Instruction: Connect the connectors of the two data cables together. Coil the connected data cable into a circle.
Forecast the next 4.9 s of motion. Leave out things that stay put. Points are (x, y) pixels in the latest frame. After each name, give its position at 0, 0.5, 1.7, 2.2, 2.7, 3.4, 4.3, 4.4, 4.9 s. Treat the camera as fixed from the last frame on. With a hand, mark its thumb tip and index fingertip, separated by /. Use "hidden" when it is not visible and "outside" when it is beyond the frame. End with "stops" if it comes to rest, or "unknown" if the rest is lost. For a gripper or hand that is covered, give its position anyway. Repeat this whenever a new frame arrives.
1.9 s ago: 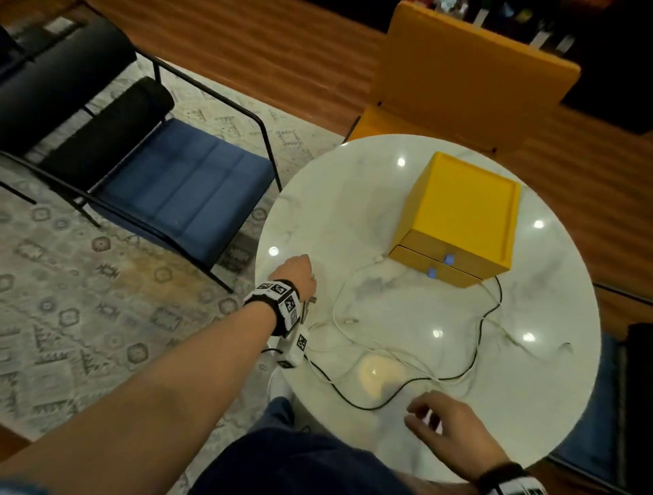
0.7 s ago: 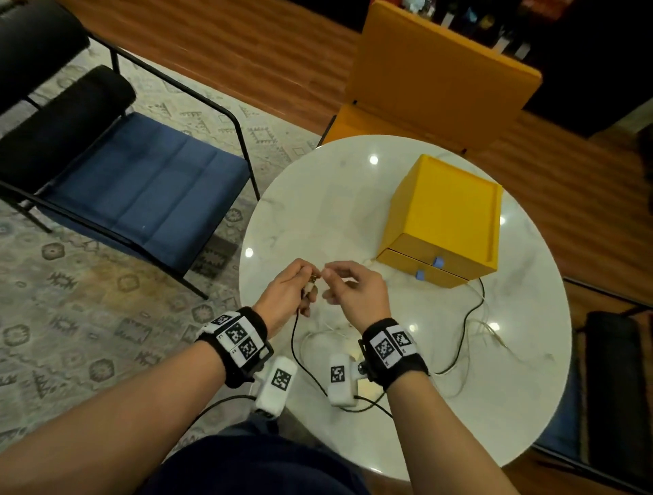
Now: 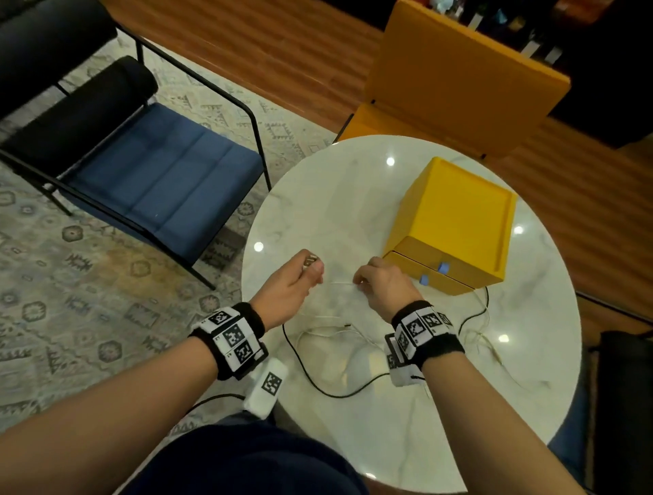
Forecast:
black and white data cables: (342, 347) (345, 351) (396, 341) (478, 287) (455, 315) (503, 309) (434, 287) (472, 298) (480, 273)
left hand: (317, 262)/(320, 273) (341, 275)/(335, 280) (451, 234)/(459, 232) (367, 123)/(401, 158) (475, 233)/(485, 262) (461, 322)/(417, 330) (429, 170)/(427, 208) (488, 193)/(453, 237) (558, 227)/(491, 262)
right hand: (362, 283)/(356, 280) (363, 290)/(353, 286) (372, 330)/(384, 280) (571, 352)/(562, 353) (446, 323)/(434, 296) (579, 308)/(551, 301) (474, 357)/(454, 337) (543, 330)/(510, 319) (518, 254)/(509, 226)

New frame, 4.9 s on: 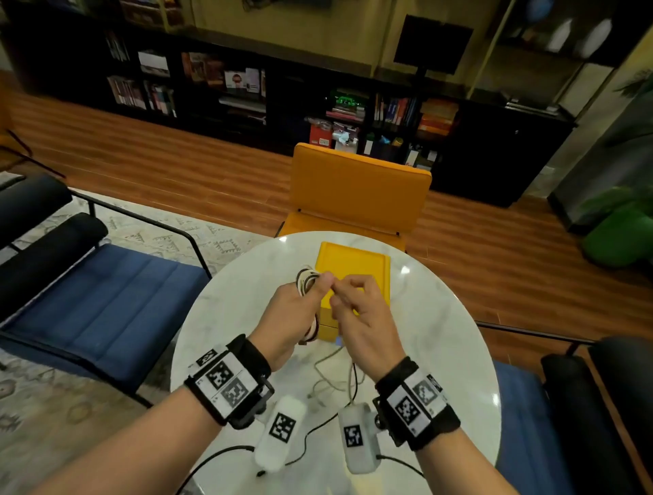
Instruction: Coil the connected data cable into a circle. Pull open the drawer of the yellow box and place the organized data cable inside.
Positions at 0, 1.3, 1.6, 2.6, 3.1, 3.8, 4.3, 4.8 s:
black and white data cables: (311, 311) (298, 302) (328, 329) (330, 368) (338, 357) (321, 375) (379, 419) (407, 460)
yellow drawer with blue tab: (329, 331) (329, 331) (329, 331) (329, 331) (329, 331) (329, 331) (329, 331) (340, 337)
left hand: (333, 269)/(324, 303) (292, 258)/(304, 285) (353, 294)/(332, 330) (350, 387)/(343, 366) (351, 367)/(343, 353) (338, 389)/(326, 367) (352, 346)/(339, 354) (339, 348)/(341, 353)
right hand: (333, 293)/(323, 276) (328, 385)/(309, 350) (349, 338)/(335, 337) (338, 347)/(331, 349) (348, 343)/(337, 344) (320, 401)/(324, 356) (379, 432)/(377, 424) (403, 467)/(405, 462)

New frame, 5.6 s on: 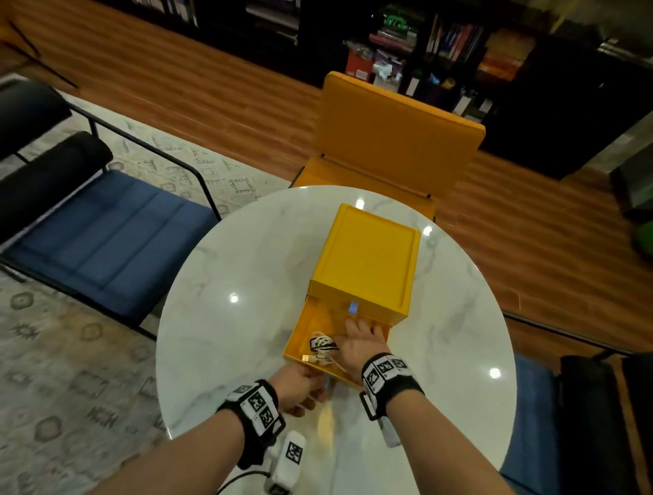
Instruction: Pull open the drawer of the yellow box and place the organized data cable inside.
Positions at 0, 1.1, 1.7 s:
yellow drawer with blue tab: (332, 345) (345, 342) (359, 323)
left hand: (324, 378)/(326, 387) (321, 307)/(337, 273) (315, 315)/(343, 282)
right hand: (332, 350)/(338, 341) (333, 370)/(340, 356) (339, 351)/(342, 335)

